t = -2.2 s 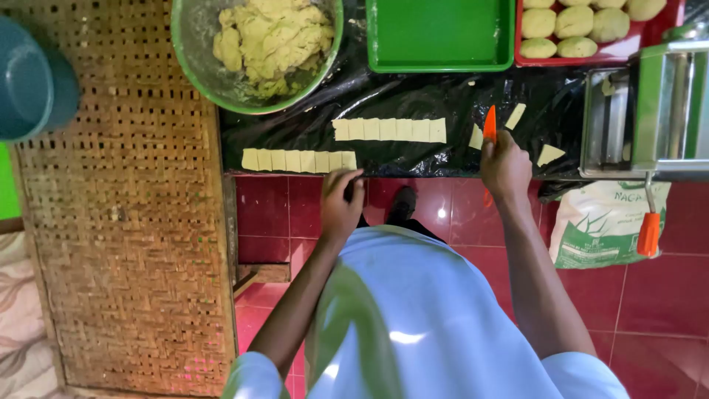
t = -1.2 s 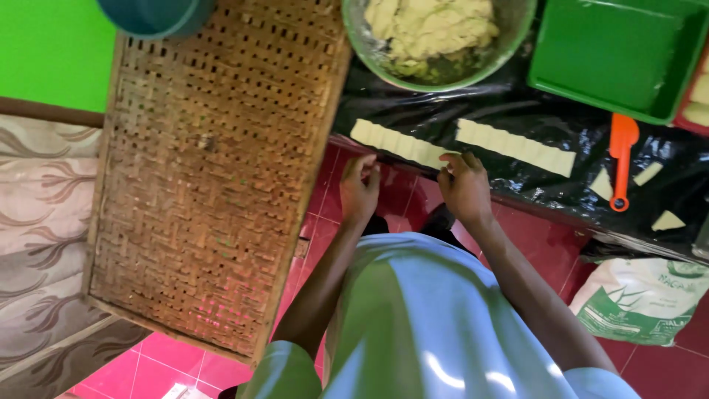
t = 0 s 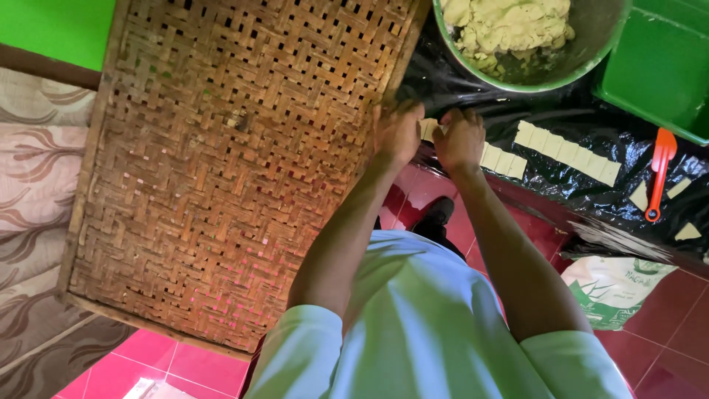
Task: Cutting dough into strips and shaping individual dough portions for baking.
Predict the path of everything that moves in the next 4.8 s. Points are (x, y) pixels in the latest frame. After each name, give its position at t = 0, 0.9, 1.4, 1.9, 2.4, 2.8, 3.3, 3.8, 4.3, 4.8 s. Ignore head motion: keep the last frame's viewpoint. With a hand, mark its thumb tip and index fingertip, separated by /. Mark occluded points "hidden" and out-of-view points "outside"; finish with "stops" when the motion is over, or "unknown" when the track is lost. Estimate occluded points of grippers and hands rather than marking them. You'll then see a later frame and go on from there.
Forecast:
small dough rectangle: (420, 127) (377, 212) hidden hidden hidden hidden hidden hidden (271, 365) (270, 369)
small dough rectangle: (430, 130) (402, 170) (327, 295) (286, 381) (278, 367) (278, 361) (276, 360) (271, 372) (275, 362) (279, 359)
left hand: (413, 124)/(419, 115) (367, 212)/(374, 204) (323, 315)/(324, 303) (286, 388)/(287, 381) (276, 389)/(272, 390) (273, 387)/(270, 392) (268, 388)/(265, 391) (266, 374)/(259, 370) (274, 376)/(268, 368) (277, 383)/(268, 376)
right hand: (438, 129)/(444, 121) (410, 170)/(410, 165) (325, 301)/(323, 296) (280, 390)/(278, 386) (269, 373)/(268, 368) (271, 366)/(267, 362) (268, 363)/(266, 358) (257, 379)/(260, 372) (266, 372)/(266, 362) (273, 360)/(269, 357)

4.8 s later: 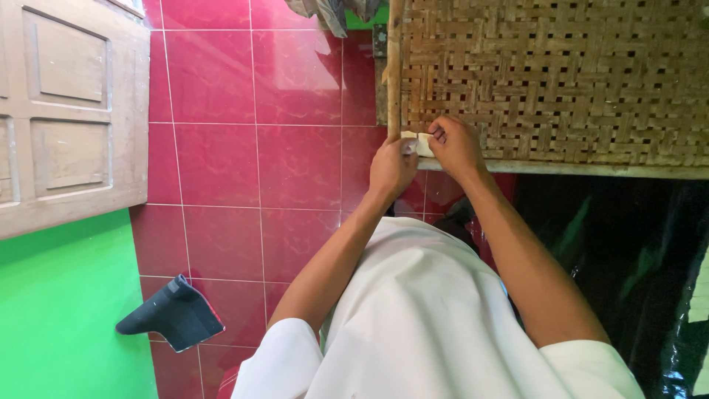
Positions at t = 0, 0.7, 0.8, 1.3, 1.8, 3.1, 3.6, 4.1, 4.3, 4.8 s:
small dough rectangle: outside outside outside outside outside outside outside outside outside (640, 225)
small dough rectangle: outside outside outside outside outside outside (681, 274) (613, 274) (590, 266) (529, 222)
left hand: (413, 153)/(413, 139) (420, 160)/(424, 149) (427, 159)/(430, 148) (458, 205)/(464, 203) (511, 237)/(514, 237) (673, 271)/(684, 245) (693, 270)/(688, 266) (620, 266)/(622, 268) (597, 251)/(594, 264) (613, 235)/(610, 237)
right hand: (430, 138)/(433, 131) (441, 132)/(443, 126) (455, 128)/(455, 123) (595, 224)/(591, 215) outside outside outside outside outside (656, 222)/(651, 220)

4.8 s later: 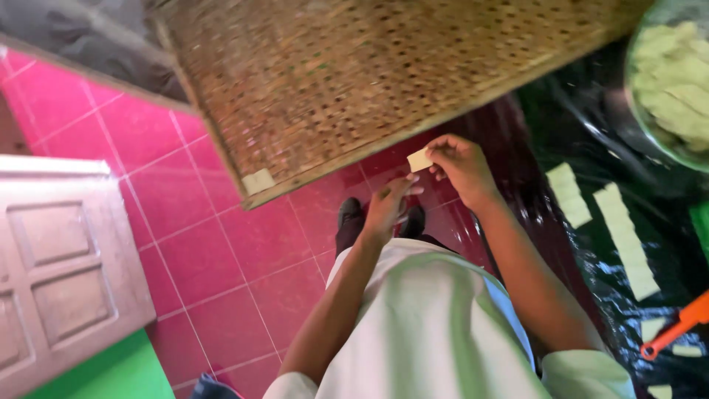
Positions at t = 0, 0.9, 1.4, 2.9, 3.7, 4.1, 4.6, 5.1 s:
small dough rectangle: (420, 160) (268, 166) (275, 161) (270, 153) (288, 155) (285, 154) (280, 161) (280, 161)
small dough rectangle: (367, 197) (251, 174) (248, 164) (268, 167) stops
left hand: (408, 178)/(417, 179) (257, 164)/(256, 164) (253, 159)/(252, 157) (262, 151)/(263, 137) (272, 151)/(276, 139) (269, 148)/(268, 147) (279, 163)/(278, 151) (283, 165)/(281, 153)
right hand: (429, 152)/(428, 152) (278, 170)/(282, 170) (285, 165)/(288, 164) (281, 151)/(280, 153) (295, 158)/(299, 156) (294, 159)/(299, 158) (290, 157)/(292, 155) (348, 162)/(349, 162)

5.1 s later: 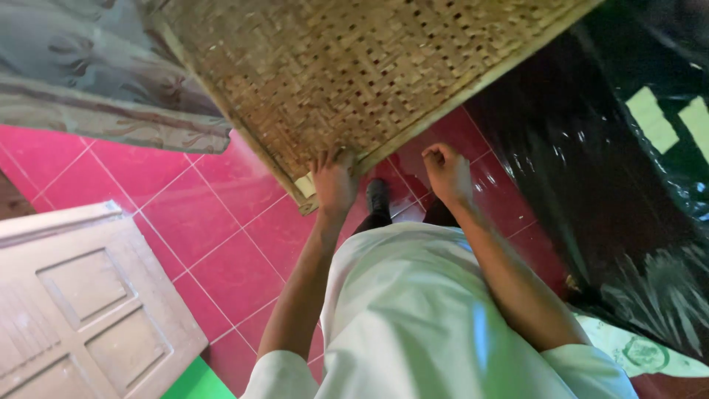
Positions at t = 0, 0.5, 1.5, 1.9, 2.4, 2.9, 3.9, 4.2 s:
small dough rectangle: (642, 103) (642, 103) (642, 103) (642, 103) (642, 103) (635, 127) (415, 139) (370, 138)
small dough rectangle: (650, 116) (650, 116) (660, 154) (643, 152) (588, 157) (558, 181) (384, 155) (344, 149)
left hand: (356, 169)/(352, 157) (422, 176)/(425, 171) (582, 171)/(584, 160) (612, 156)/(609, 143) (571, 158)/(565, 156) (546, 169)/(549, 175) (401, 140)/(402, 138) (359, 138)/(361, 133)
right hand: (427, 153)/(426, 152) (608, 148)/(608, 143) (652, 153)/(654, 150) (638, 153)/(637, 149) (647, 135)/(662, 118) (645, 122)/(647, 118) (428, 138)/(430, 137) (382, 137)/(384, 137)

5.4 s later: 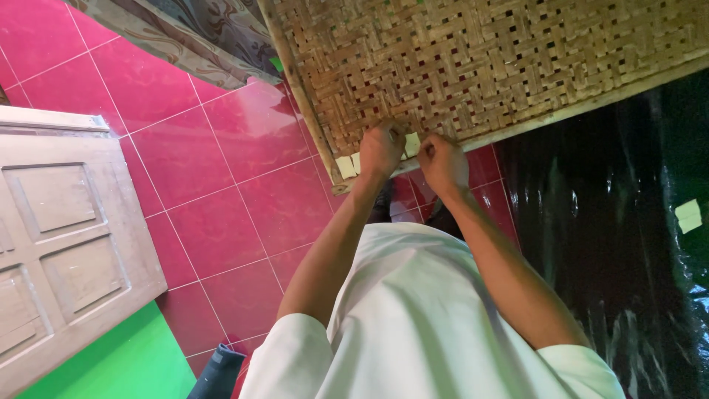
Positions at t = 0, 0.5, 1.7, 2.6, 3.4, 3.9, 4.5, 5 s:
small dough rectangle: (412, 144) (426, 136) (433, 145) (422, 154) stops
small dough rectangle: (691, 224) (691, 224) (691, 224) (691, 224) (691, 224) (691, 224) (696, 268) (653, 249)
left hand: (401, 134)/(400, 130) (416, 135)/(419, 125) (423, 137)/(420, 135) (433, 148)/(431, 136) (505, 233)/(509, 231) (538, 245)/(540, 243) (585, 250)/(587, 246) (677, 248)/(681, 243)
right hand: (421, 150)/(424, 147) (435, 139)/(434, 137) (441, 150)/(444, 147) (467, 159)/(469, 155) (660, 258)/(666, 252) (688, 263)/(701, 259) (704, 267)/(708, 264) (703, 267)/(696, 255)

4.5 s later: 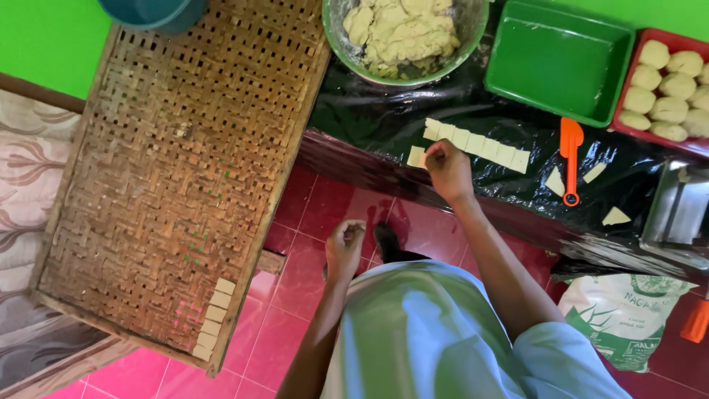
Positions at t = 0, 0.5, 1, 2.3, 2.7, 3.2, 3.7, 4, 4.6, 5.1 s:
small dough rectangle: (417, 157) (417, 157) (418, 151) (240, 263) (209, 270) (219, 264) (219, 266) (214, 271) (210, 262) (225, 252)
small dough rectangle: (434, 158) (383, 190) (369, 221) (232, 265) (206, 286) hidden hidden hidden (215, 278) hidden
left hand: (360, 229)/(361, 223) (379, 182)/(380, 175) (368, 211)/(366, 210) (234, 267)/(233, 263) (206, 275)/(204, 271) (207, 269)/(207, 266) (208, 272)/(205, 272) (208, 273)/(203, 274) (207, 260)/(202, 254) (210, 259)/(209, 251)
right hand: (430, 157)/(430, 153) (397, 178)/(389, 176) (424, 152)/(426, 142) (242, 265)/(243, 260) (215, 269)/(214, 265) (223, 265)/(221, 261) (226, 267)/(223, 264) (221, 272)/(218, 268) (216, 259)/(215, 259) (229, 251)/(228, 248)

